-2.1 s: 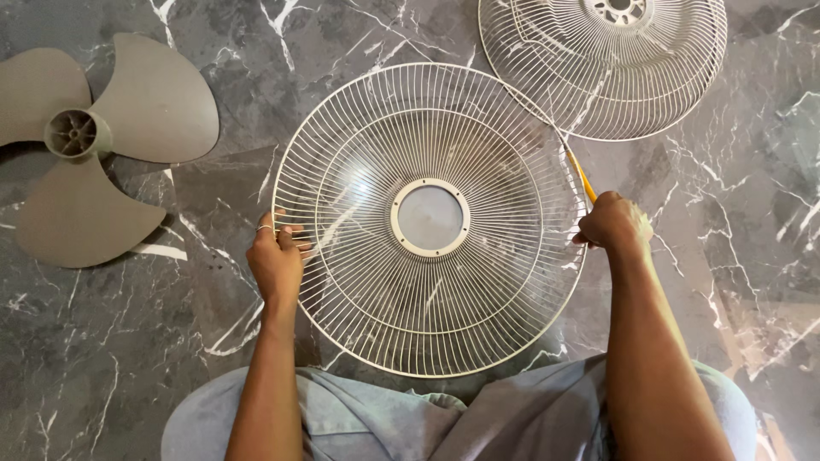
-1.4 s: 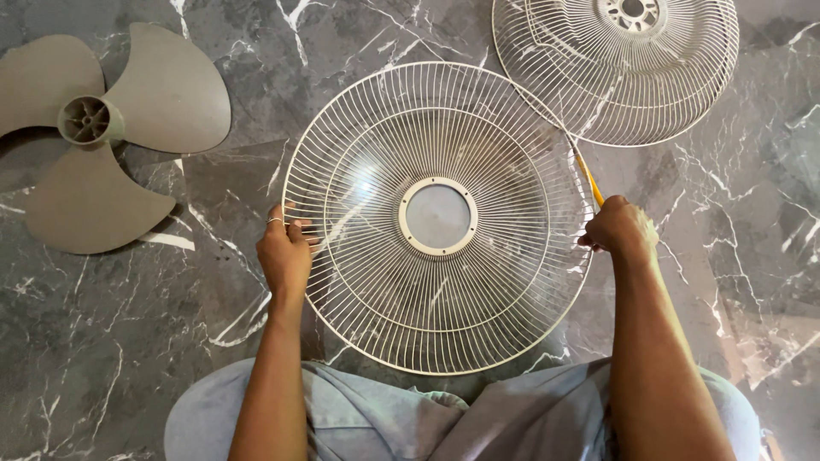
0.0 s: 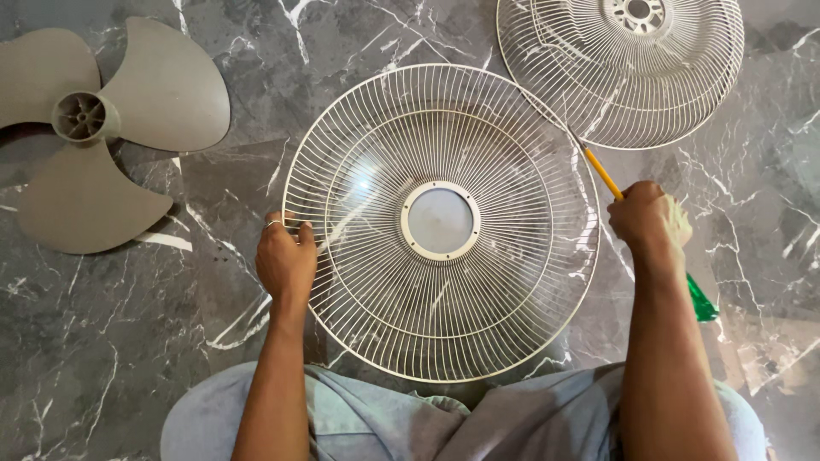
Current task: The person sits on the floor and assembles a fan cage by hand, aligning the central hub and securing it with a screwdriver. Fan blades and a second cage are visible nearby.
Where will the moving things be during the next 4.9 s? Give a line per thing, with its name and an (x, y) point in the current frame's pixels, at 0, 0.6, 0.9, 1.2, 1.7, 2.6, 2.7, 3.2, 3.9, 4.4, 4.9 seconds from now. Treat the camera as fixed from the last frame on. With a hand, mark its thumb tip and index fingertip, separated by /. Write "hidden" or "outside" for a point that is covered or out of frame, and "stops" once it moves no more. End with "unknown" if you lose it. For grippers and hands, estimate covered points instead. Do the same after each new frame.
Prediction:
white wire fan cage with round grey centre plate: (439, 220) (442, 219) (441, 221) (443, 221) (445, 219) (446, 217) (444, 217) (453, 218) (445, 214) (441, 204) (436, 200)
screwdriver with yellow shaft and green handle: (624, 202) (609, 249) (606, 256) (601, 260) (596, 262) (602, 194) (600, 192) (484, 235) (634, 205) (602, 214) (598, 204)
left hand: (306, 225)/(290, 218) (443, 262)/(440, 252) (445, 261)/(443, 251) (447, 264)/(445, 253) (434, 262)/(440, 251) (434, 258)/(436, 248) (432, 262)/(433, 241) (399, 250)/(386, 231) (324, 253)/(274, 252) (329, 249)/(296, 242) (331, 254)/(301, 245)
right hand: (611, 209)/(621, 200) (590, 252)/(579, 242) (582, 266)/(576, 249) (576, 268)/(568, 252) (575, 271)/(567, 255) (574, 195)/(595, 198) (570, 191)/(590, 191) (477, 243)/(472, 238) (597, 213)/(631, 214) (585, 223)/(590, 224) (584, 221)/(590, 221)

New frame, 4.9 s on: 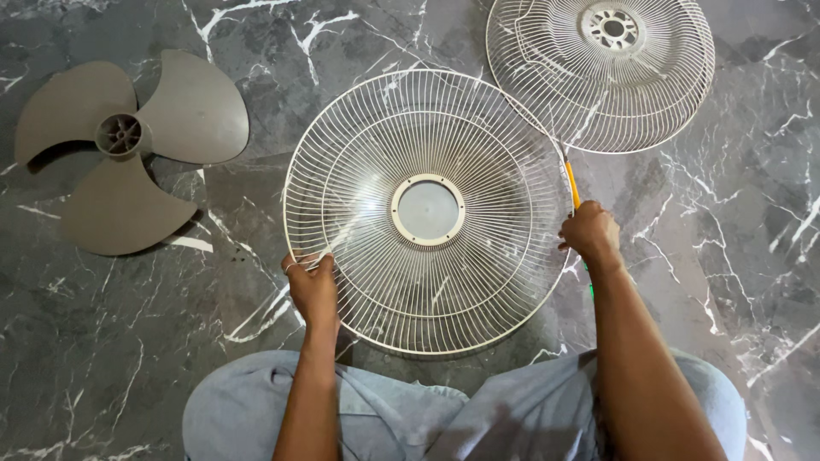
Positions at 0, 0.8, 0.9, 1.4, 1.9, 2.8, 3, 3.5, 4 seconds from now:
screwdriver with yellow shaft and green handle: (579, 211) (452, 242) (443, 246) (479, 194) (449, 203) (443, 213) (449, 211) (455, 200) (423, 235)
bunch of tiny dark screws: (240, 255) (240, 255) (240, 255) (240, 255) hidden hidden hidden hidden (414, 262)
left hand: (329, 257)/(303, 249) (319, 254)/(287, 251) (314, 255)/(275, 247) (337, 253)/(302, 232) (256, 253)/(233, 230) (227, 269)/(216, 271) (219, 270)/(217, 267) (208, 260)/(202, 254) (408, 255)/(406, 250)
right hand: (567, 227)/(573, 227) (446, 250)/(452, 238) (440, 252)/(442, 238) (473, 203)/(462, 192) (451, 224)/(443, 214) (445, 233)/(437, 222) (450, 232)/(442, 222) (454, 222)/(449, 215) (417, 265)/(417, 247)

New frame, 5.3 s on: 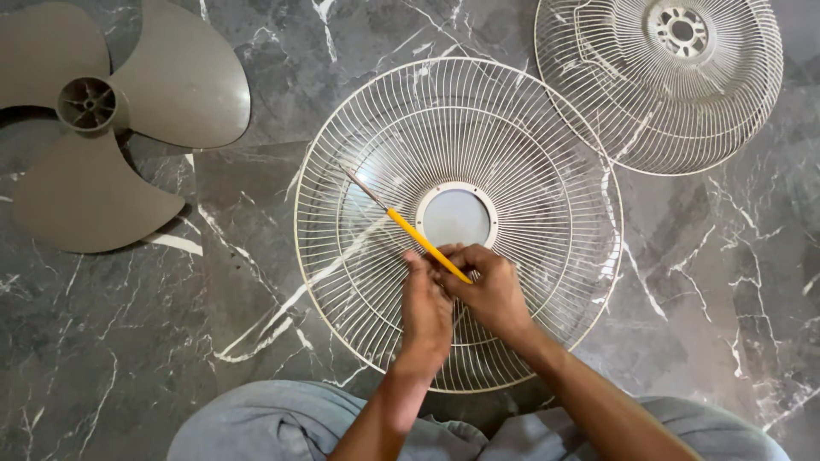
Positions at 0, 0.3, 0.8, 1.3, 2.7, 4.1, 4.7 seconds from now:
screwdriver with yellow shaft and green handle: (447, 264) (449, 266) (678, 195) (626, 229) (618, 255) stops
left hand: (406, 259)/(449, 253) (424, 258)/(446, 254) (400, 248)/(408, 248) (415, 252)/(417, 249) (427, 257)/(427, 253) (437, 262)/(432, 258) (443, 262)/(441, 251)
right hand: (443, 275)/(447, 264) (440, 280)/(446, 260) (670, 207)/(684, 191) (628, 241)/(622, 243) (466, 257)/(470, 253) (471, 254)/(474, 253) (468, 248)/(464, 236)

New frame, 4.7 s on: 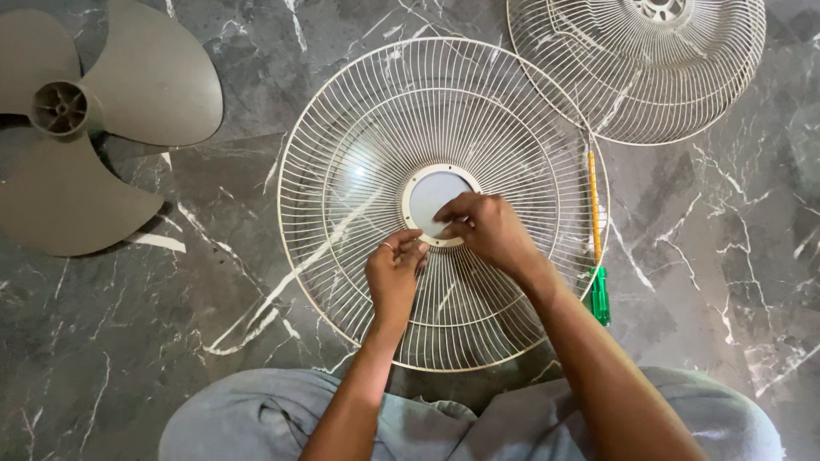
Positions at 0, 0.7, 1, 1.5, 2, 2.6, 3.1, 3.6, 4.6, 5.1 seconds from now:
right hand: (447, 229)/(442, 217) (451, 236)/(449, 229) (448, 243)/(447, 237) (446, 245)/(444, 241) (443, 241)/(444, 242) (440, 239)/(445, 240) (447, 244)/(449, 242) (443, 246)/(441, 241) (444, 240)/(440, 237) (438, 241)/(446, 242)

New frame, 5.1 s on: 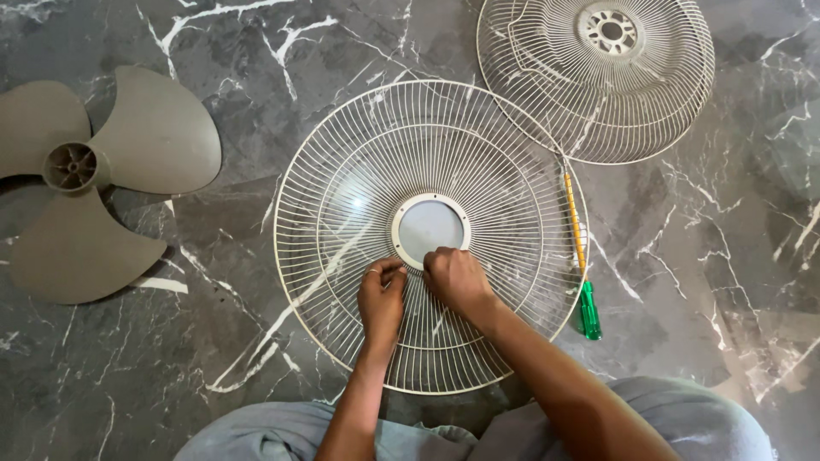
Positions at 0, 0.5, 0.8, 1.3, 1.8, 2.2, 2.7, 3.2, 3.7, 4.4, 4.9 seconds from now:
left hand: (402, 270)/(401, 261) (404, 269)/(404, 264) (403, 269)/(403, 264) (405, 270)/(405, 265) (406, 270)/(404, 266) (419, 275)/(419, 275) (402, 268)/(402, 270) stops
right hand: (427, 269)/(435, 268) (442, 246)/(441, 245) (438, 260)/(434, 255) (432, 266)/(429, 261) (435, 266)/(434, 259) (424, 273)/(422, 267) (435, 273)/(435, 266) (433, 273)/(435, 267) (430, 272)/(435, 268) (434, 270)/(428, 268) (432, 269)/(424, 266)

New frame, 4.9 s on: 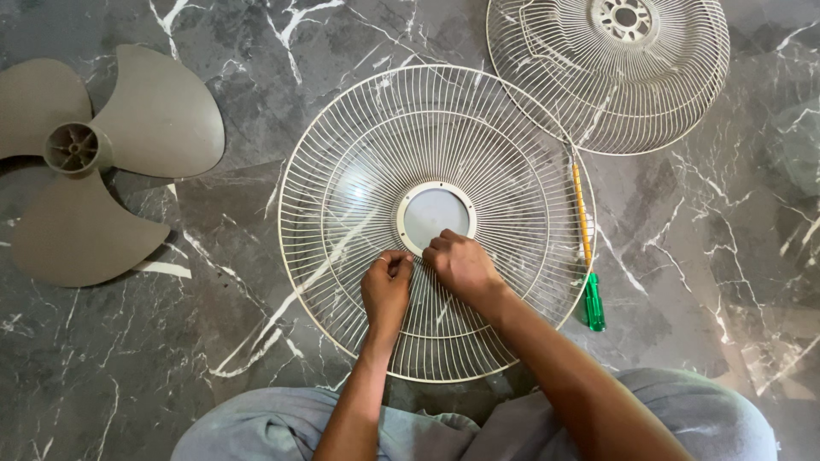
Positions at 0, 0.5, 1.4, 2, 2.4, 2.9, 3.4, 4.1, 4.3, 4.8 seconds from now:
right hand: (437, 258)/(430, 254) (446, 249)/(441, 242) (435, 256)/(434, 254) (437, 255)/(444, 259) (443, 256)/(442, 254) (442, 260)/(442, 254) (434, 252)/(437, 253) (440, 251)/(441, 250) stops

